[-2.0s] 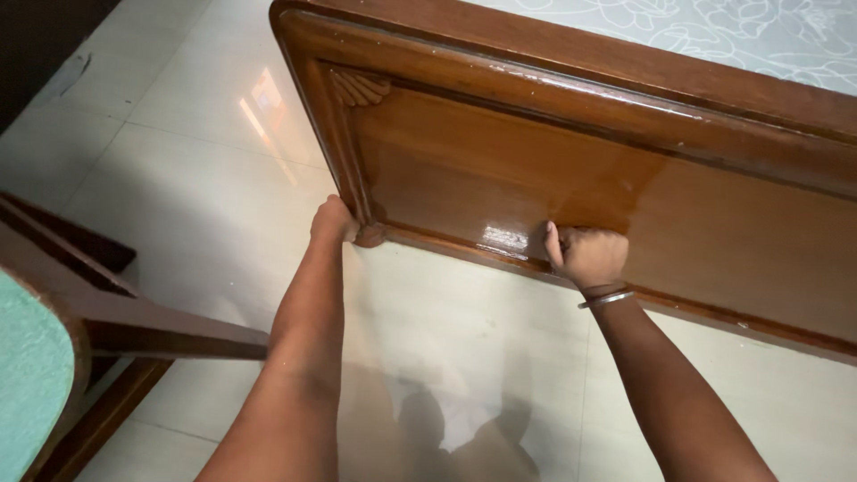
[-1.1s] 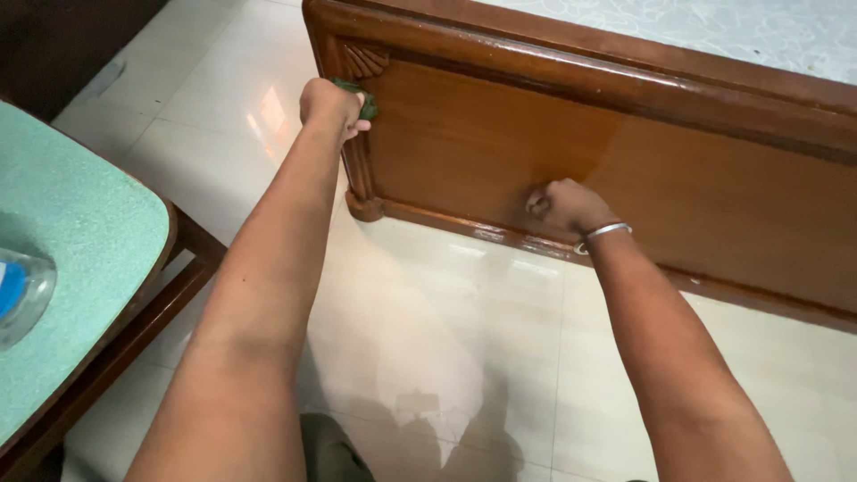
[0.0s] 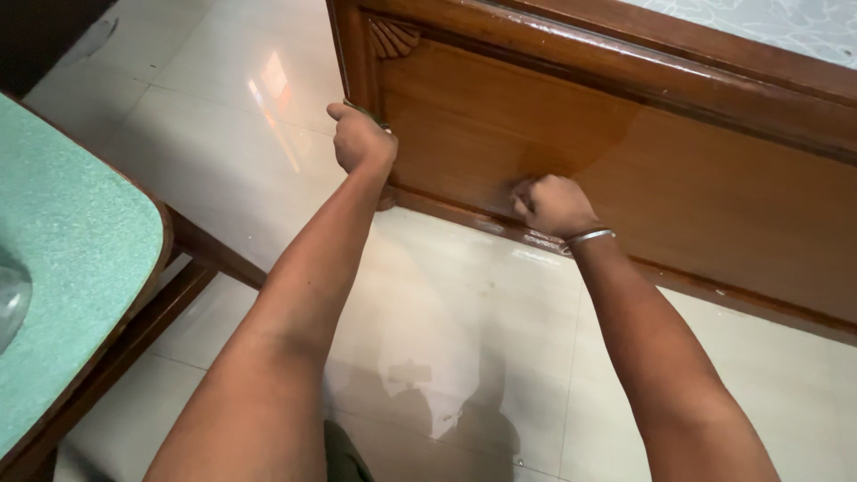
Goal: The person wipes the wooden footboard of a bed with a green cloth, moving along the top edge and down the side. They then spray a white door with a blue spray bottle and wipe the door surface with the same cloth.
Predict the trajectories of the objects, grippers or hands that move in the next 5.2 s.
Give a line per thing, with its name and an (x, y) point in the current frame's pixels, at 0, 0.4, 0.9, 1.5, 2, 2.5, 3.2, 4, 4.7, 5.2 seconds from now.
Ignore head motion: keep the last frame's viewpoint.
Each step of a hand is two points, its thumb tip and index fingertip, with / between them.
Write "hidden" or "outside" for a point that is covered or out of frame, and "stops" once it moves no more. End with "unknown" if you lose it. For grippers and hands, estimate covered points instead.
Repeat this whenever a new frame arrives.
green cloth: (364, 115) (373, 143) (371, 170) hidden hidden (353, 174) (403, 199) (393, 91) (579, 66) outside
left hand: (386, 135)/(348, 118) (394, 157)/(354, 144) (391, 182)/(356, 172) (357, 181)/(353, 181) (365, 182)/(350, 161) (368, 190)/(354, 192) (439, 186)/(438, 190) (420, 99)/(399, 107) (528, 77)/(564, 31) (435, 33)/outside
right hand: (519, 203)/(519, 201) (519, 205)/(518, 204) (513, 200)/(515, 198) (515, 205)/(518, 204) (520, 210)/(522, 209) (516, 209)/(525, 207) (513, 211)/(518, 211) (547, 205)/(531, 201) (610, 139)/(596, 142) (679, 135)/(661, 139)

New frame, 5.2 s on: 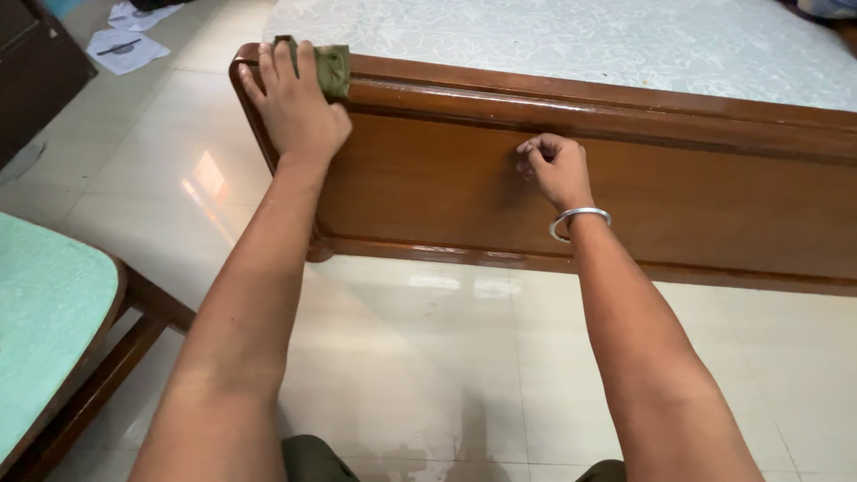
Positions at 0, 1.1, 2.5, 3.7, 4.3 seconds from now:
green cloth: (319, 70) (427, 85) (477, 67) outside hidden
left hand: (325, 103)/(302, 40) (418, 113)/(417, 58) (410, 89)/(416, 41) (228, 199)/(217, 190) outside
right hand: (532, 149)/(521, 154) (520, 166)/(512, 170) (480, 46)/(473, 74) outside unknown

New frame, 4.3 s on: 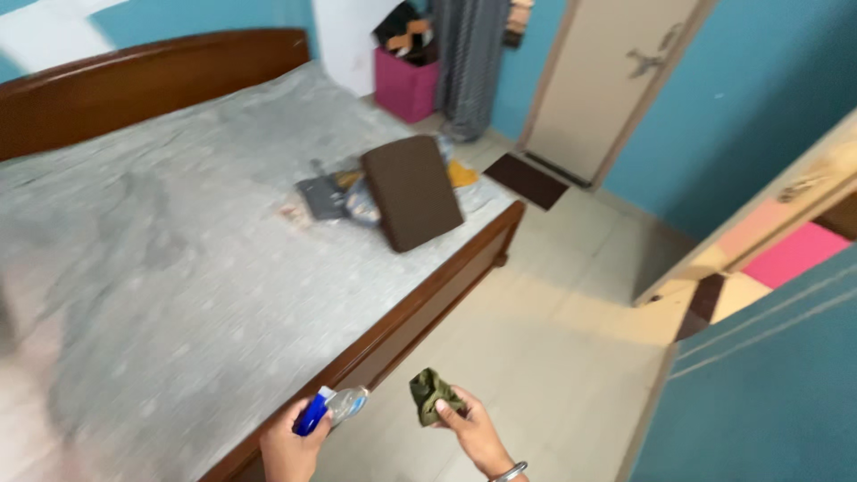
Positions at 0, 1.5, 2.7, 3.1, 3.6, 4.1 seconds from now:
green cloth: (434, 396) (568, 179) (713, 163) (682, 157) (653, 128) (640, 126)
clear spray bottle with blue nozzle: (335, 406) (544, 161) (631, 149) (652, 124) (629, 110) (621, 104)
white door with metal bolt: (753, 225) (753, 225) (806, 81) (767, 66) (716, 55) (704, 52)
left hand: (329, 413)/(310, 399) (548, 157)/(548, 162) (635, 146)/(633, 147) (648, 124)/(648, 124) (625, 112)/(622, 111) (618, 106)/(615, 106)
right hand: (440, 402)/(430, 396) (571, 180)/(572, 182) (717, 163)/(721, 167) (686, 157)/(684, 156) (656, 128)/(652, 126) (645, 128)/(642, 124)

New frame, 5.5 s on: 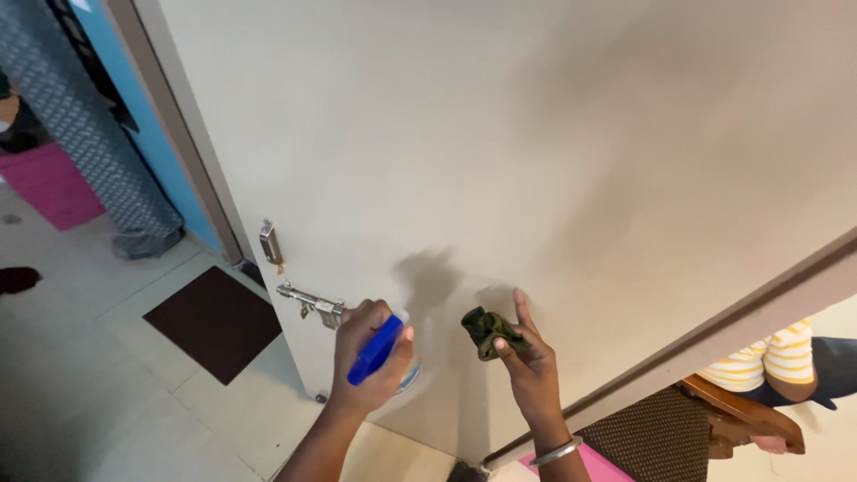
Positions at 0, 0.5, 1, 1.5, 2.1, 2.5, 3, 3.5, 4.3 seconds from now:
green cloth: (490, 332) (454, 325) (468, 343) (476, 372) (500, 352) (517, 345) (490, 349) (410, 373) (105, 480)
clear spray bottle with blue nozzle: (386, 363) (323, 368) (265, 398) (307, 400) (414, 371) (455, 374) (370, 393) (256, 458) outside
white door with metal bolt: (482, 201) (475, 214) (409, 351) stops
left hand: (409, 329)/(387, 340) (325, 325)/(315, 341) (292, 339)/(285, 350) (369, 355)/(354, 362) (452, 356)/(439, 358) (458, 345)/(445, 351) (352, 339)/(348, 356) (292, 385)/(285, 400) outside
right hand: (497, 340)/(491, 327) (456, 328)/(463, 321) (473, 348)/(474, 335) (481, 377)/(491, 353) (506, 359)/(508, 340) (524, 351)/(522, 333) (499, 353)/(493, 344) (416, 377)/(411, 372) (108, 480)/(114, 469)

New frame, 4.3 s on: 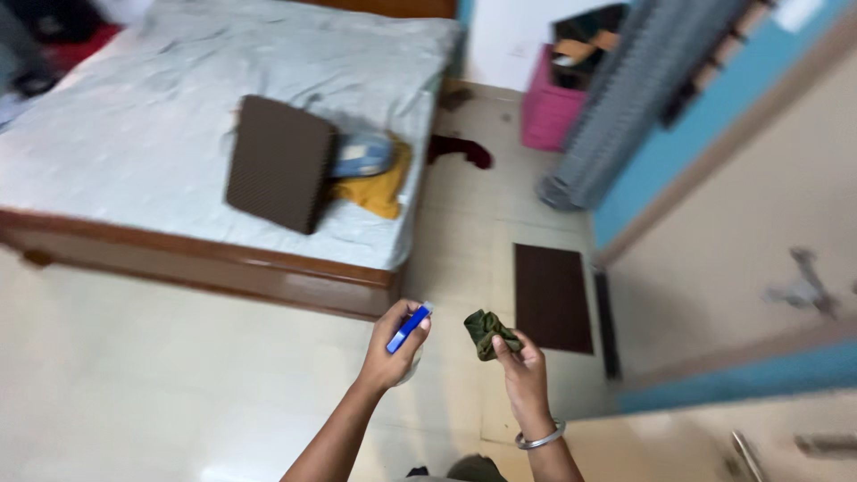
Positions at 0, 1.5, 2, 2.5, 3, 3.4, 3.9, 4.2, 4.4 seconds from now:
green cloth: (490, 333) (388, 258) (412, 233) (467, 290) (491, 372) (536, 409) (620, 348) (717, 189) (798, 195)
clear spray bottle with blue nozzle: (407, 341) (331, 238) (290, 184) (290, 184) hidden hidden hidden hidden hidden
left hand: (428, 321)/(425, 321) (346, 245)/(341, 232) (406, 231)/(413, 229) (466, 279)/(485, 265) (482, 353)/(520, 349) (511, 390)/(554, 401) (618, 317)/(628, 338) (679, 203)/(705, 181) (749, 215)/(794, 177)
right hand: (496, 337)/(494, 331) (394, 255)/(392, 255) (415, 235)/(417, 223) (484, 307)/(480, 298) (495, 386)/(514, 384) (549, 434)/(563, 435) (623, 444)/(635, 439) outside outside

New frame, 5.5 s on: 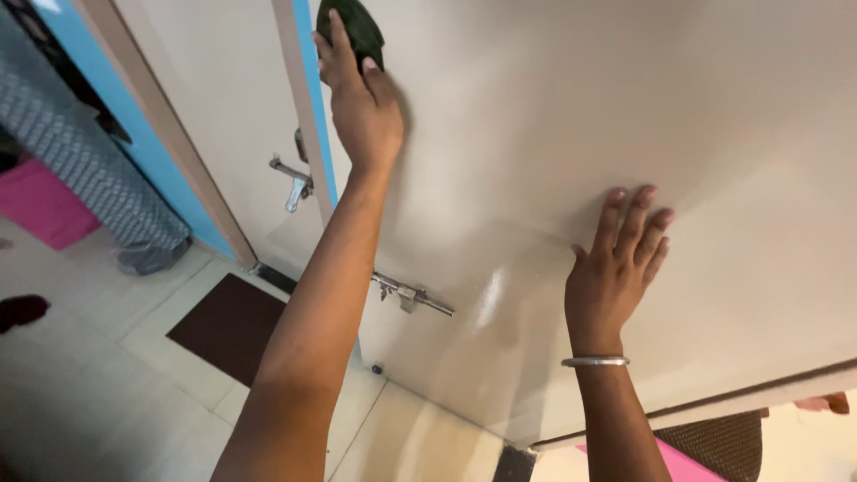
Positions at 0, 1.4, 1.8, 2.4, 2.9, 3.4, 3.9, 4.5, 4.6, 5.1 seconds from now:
green cloth: (351, 36) (441, 83) (547, 123) (476, 84) (337, 50) (391, 99) (539, 118) (358, 71) (347, 94) (410, 45)
left hand: (368, 64)/(331, 20) (480, 142)/(448, 71) (574, 180)/(575, 120) (517, 136)/(497, 72) (372, 72)/(330, 26) (435, 120)/(383, 79) (550, 164)/(563, 106) (384, 95)/(342, 53) (367, 107)/(324, 77) (444, 76)/(404, 33)
right hand: (579, 247)/(618, 191) (576, 246)/(604, 190) (587, 214)/(610, 160) (569, 233)/(597, 181) (566, 246)/(599, 197) (567, 233)/(598, 183) (573, 222)/(599, 170) stops

